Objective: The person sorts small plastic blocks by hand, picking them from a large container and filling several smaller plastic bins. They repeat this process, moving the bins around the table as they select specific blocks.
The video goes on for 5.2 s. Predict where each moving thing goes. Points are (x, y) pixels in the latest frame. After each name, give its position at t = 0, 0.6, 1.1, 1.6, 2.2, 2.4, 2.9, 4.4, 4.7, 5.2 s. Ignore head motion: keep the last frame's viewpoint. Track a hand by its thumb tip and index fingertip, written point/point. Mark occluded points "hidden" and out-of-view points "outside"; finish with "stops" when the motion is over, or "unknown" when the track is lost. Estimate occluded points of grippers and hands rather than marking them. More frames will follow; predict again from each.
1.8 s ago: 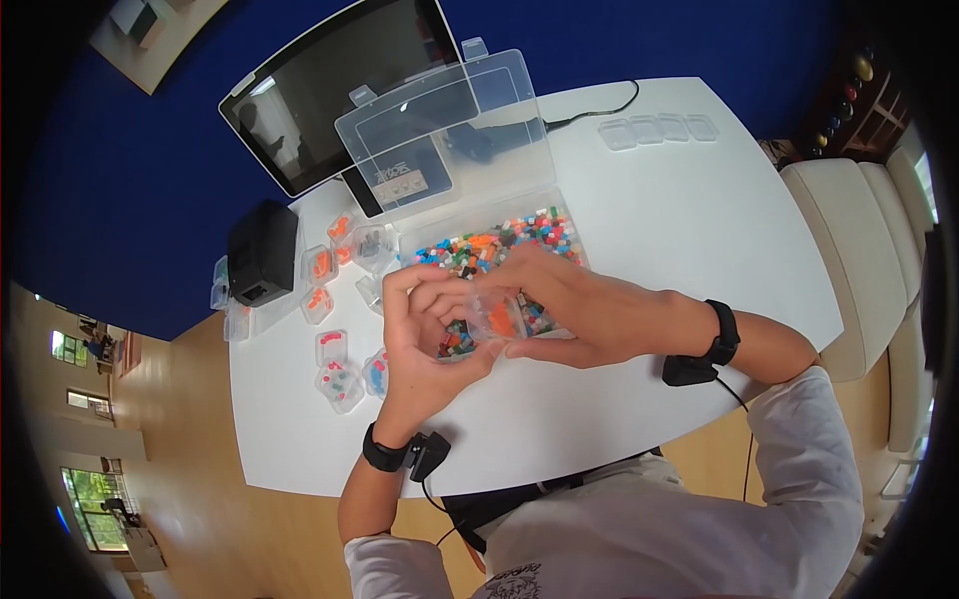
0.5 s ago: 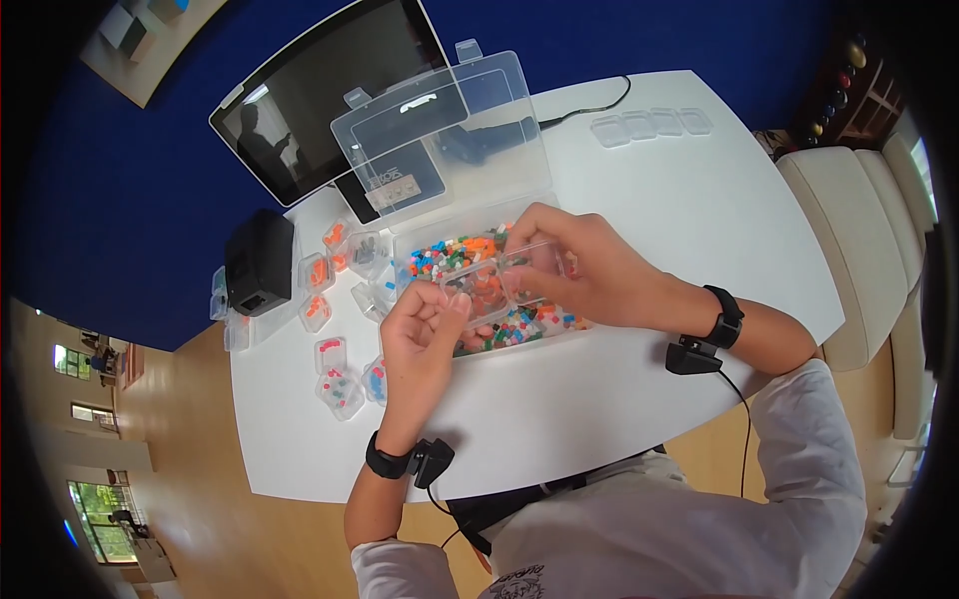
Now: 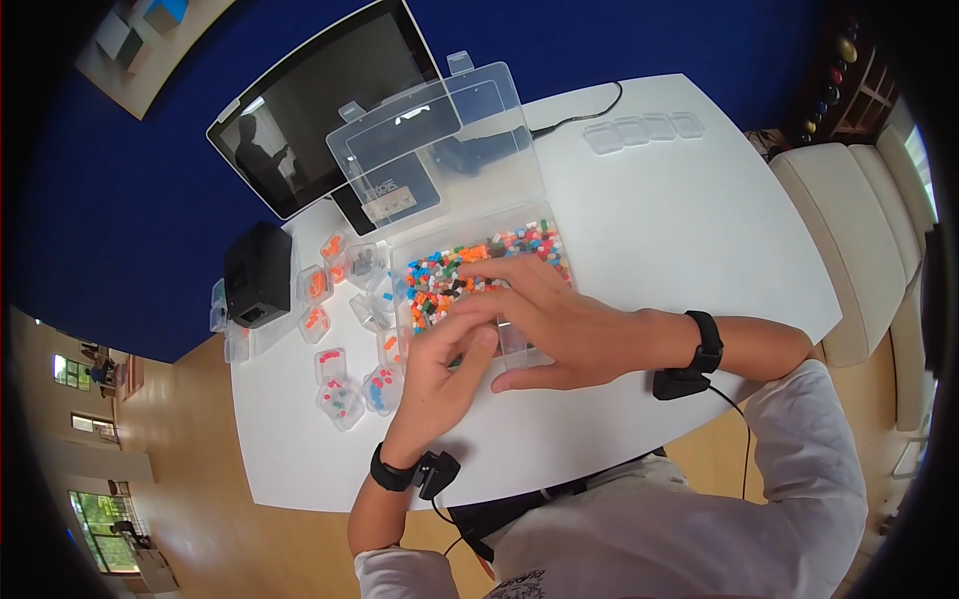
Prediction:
small clear box for orange blocks: (509, 338) (499, 365) (508, 341) (620, 146) hidden hidden hidden (621, 171) stops
small clear box for pink round blocks: (339, 398) (339, 398) (339, 398) (339, 398) (339, 398) (339, 398) hidden (394, 311) (409, 326) (414, 309)
left hand: (489, 334)/(497, 299) (532, 380)/(528, 339) (480, 325)/(475, 273) (480, 327)/(488, 311) (498, 345)/(505, 337) (493, 343)/(503, 334) (348, 305)/(350, 290) (377, 279)/(380, 271) (366, 280)/(396, 267) (410, 321)/(405, 266)
right hand: (498, 367)/(466, 306) (515, 371)/(454, 332) (519, 339)/(467, 323) (607, 174)/(601, 145) (652, 194)/(635, 177) (645, 193)/(631, 175) (664, 183)/(629, 160) (447, 351)/(390, 305) (438, 362)/(407, 324) (431, 329)/(404, 295)

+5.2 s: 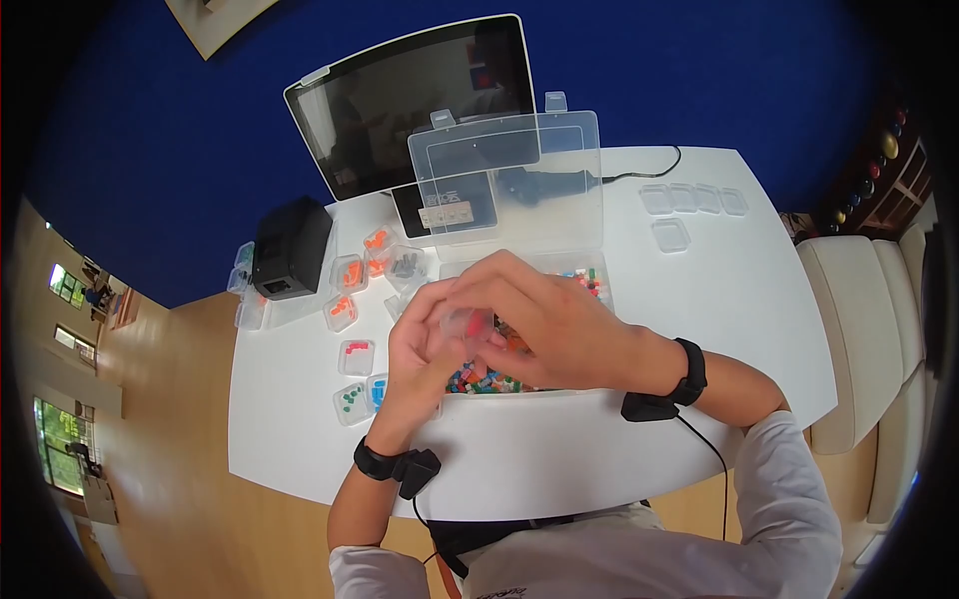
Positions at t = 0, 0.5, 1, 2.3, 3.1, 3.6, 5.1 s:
small clear box for pink round blocks: (466, 325) (456, 313) (460, 323) (480, 343) (467, 332) (485, 317) (700, 239)
left hand: (468, 337)/(467, 281) (469, 345)/(417, 265) (464, 351)/(410, 270) (489, 372)/(461, 290) (490, 358)/(467, 290) (502, 352)/(464, 282) (472, 332)/(462, 308)
right hand: (483, 347)/(468, 310) (495, 336)/(488, 313) (480, 365)/(457, 310) (510, 352)/(489, 339) (524, 323)/(488, 295) (501, 342)/(473, 313) (698, 253)/(706, 218)

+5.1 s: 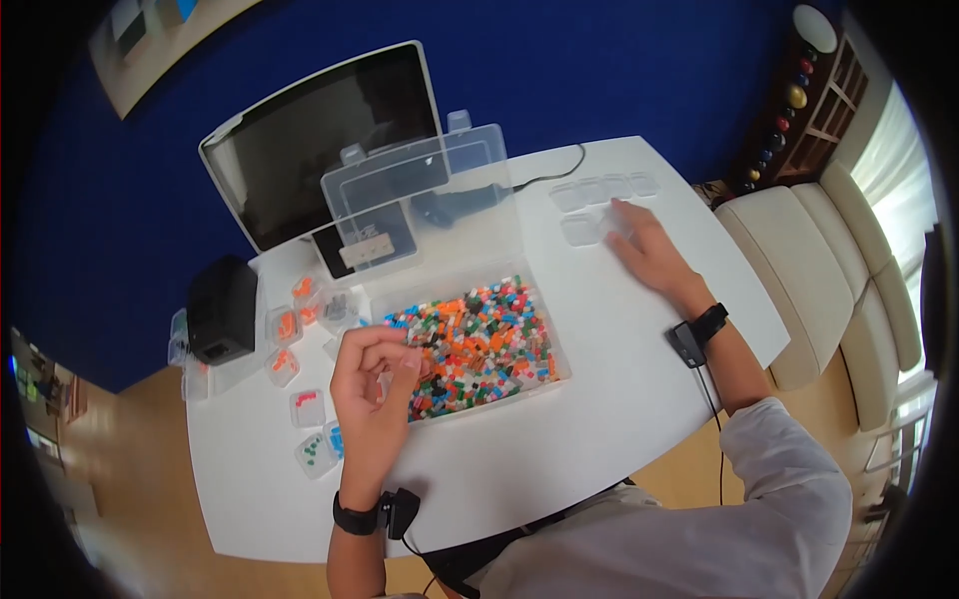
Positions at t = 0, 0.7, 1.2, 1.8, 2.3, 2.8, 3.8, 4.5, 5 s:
small clear box for pink bricks: (307, 407) (305, 404) (303, 402) (307, 351) (473, 371) (426, 362) (414, 370) (419, 364) (436, 375)
left hand: (414, 357)/(400, 336) (307, 375)/(285, 358) (322, 408)/(291, 363) (327, 354)/(293, 324) (480, 401)/(444, 341) (437, 373)/(380, 318) (446, 385)/(367, 340) (445, 381)/(391, 340) (416, 369)/(407, 341)
right hand: (616, 239)/(618, 204) (626, 220)/(617, 213) (632, 220)/(624, 215) (628, 227)/(619, 218) (492, 397)/(467, 376) (450, 377)/(443, 354) (463, 385)/(467, 370) (472, 374)/(466, 360) (470, 371)/(446, 346)

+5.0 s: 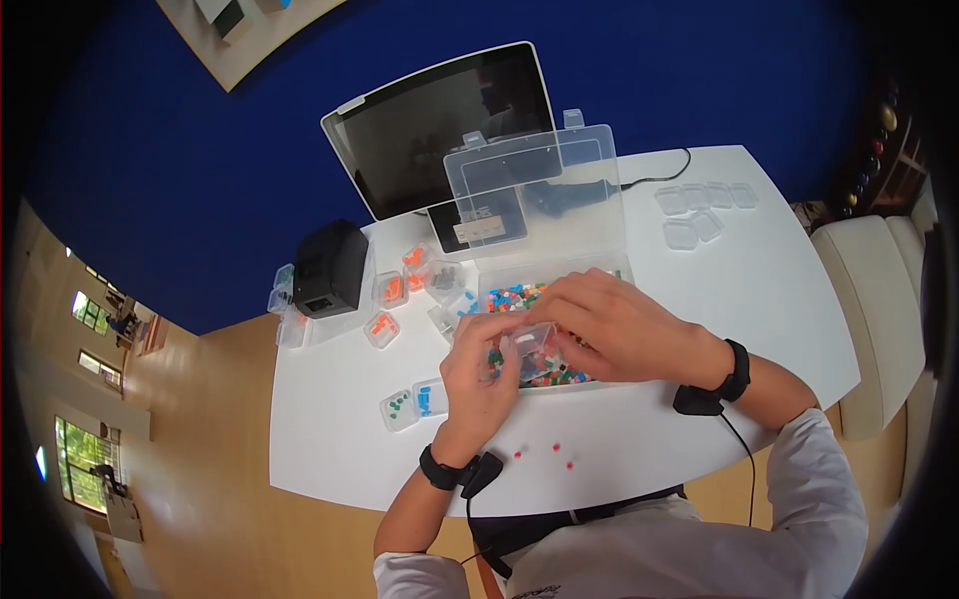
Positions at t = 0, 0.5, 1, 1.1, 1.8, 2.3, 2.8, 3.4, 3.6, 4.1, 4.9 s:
small clear box for pink bricks: (530, 349) (495, 363) (471, 383) (468, 390) (643, 296) (754, 238) (746, 262) (722, 275) (712, 279) (715, 272) (719, 261)
left hand: (513, 341)/(510, 314) (510, 338)/(510, 304) (508, 335)/(508, 301) (509, 337)/(506, 308) (574, 543)/(589, 535) (569, 512)/(577, 496) (581, 501)/(598, 481) (545, 482)/(553, 469) (533, 371)/(539, 353) (514, 545)/(510, 533) (559, 350)/(554, 326)
right hand: (562, 350)/(544, 323) (547, 372)/(513, 326) (533, 373)/(503, 324) (533, 369)/(505, 321) (671, 274)/(673, 228) (751, 214)/(774, 203) (734, 228)/(756, 204) (706, 249)/(721, 217) (710, 244)/(725, 213) (693, 248)/(715, 209) (705, 250)/(716, 213)

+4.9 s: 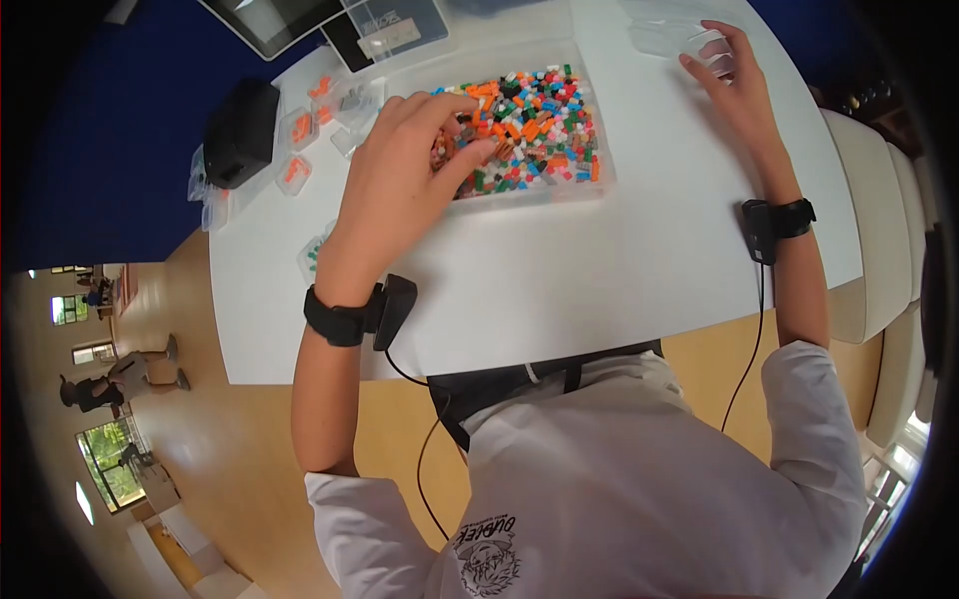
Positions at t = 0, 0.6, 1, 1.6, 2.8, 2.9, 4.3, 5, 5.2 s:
small clear box for pink bricks: (709, 54) (726, 51) (751, 54) (719, 38) stops
small clear box for gray blocks: (346, 142) (346, 142) (346, 142) (351, 156) (422, 124) (427, 120) (789, 45) (754, 50) (749, 42)
left hand: (482, 152)/(472, 122) (364, 114)/(366, 107) (299, 141)/(303, 137) (360, 165)/(335, 130) (420, 159)/(373, 93) (426, 161)/(374, 90) (409, 149)/(396, 129) (311, 189)/(306, 180) (356, 203)/(344, 177)
right hand: (686, 59)/(701, 23) (694, 55)/(714, 28) (733, 62)/(743, 35) (740, 52)/(737, 27) (445, 152)/(369, 113) (449, 141)/(377, 107) (775, 44)/(778, 32) (773, 63)/(781, 50) (772, 61)/(780, 47)

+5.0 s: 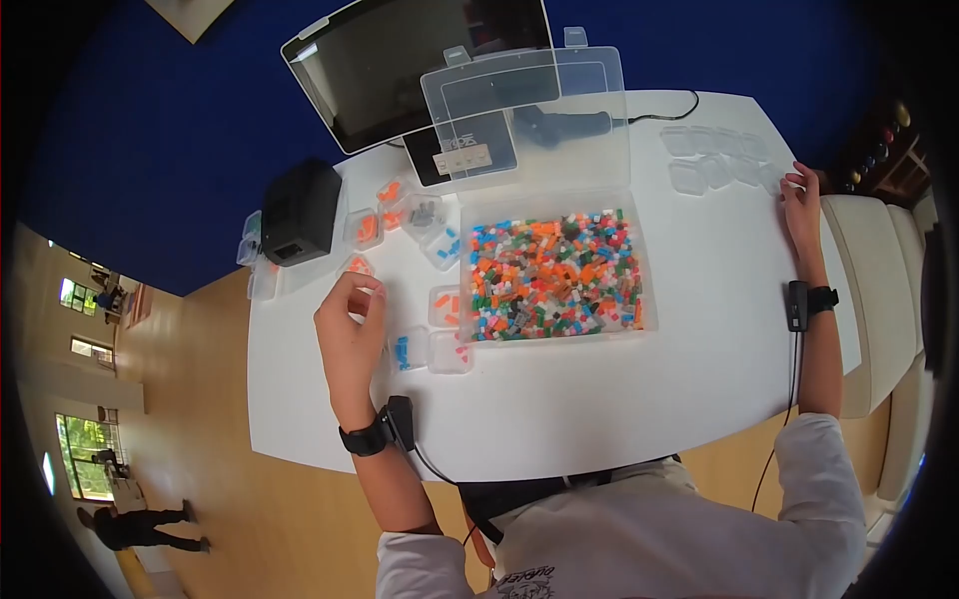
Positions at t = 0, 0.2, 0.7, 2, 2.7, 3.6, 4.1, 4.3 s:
small clear box with orange bricks: (445, 307) (445, 307) (449, 311) (518, 197) (527, 225) (535, 211) (549, 231) (553, 239)
left hand: (382, 297)/(378, 287) (427, 320)/(418, 294) (462, 323)/(444, 292) (514, 156)/(503, 120) (489, 166)/(503, 147) (559, 220)/(543, 151) (563, 232)/(552, 155) (564, 246)/(562, 165)
right hand: (786, 178)/(792, 163) (785, 178)/(792, 161) (783, 177)/(788, 159) (547, 226)/(481, 126) (530, 233)/(499, 181) (585, 209)/(528, 166) (580, 242)/(535, 205) (578, 251)/(537, 215)

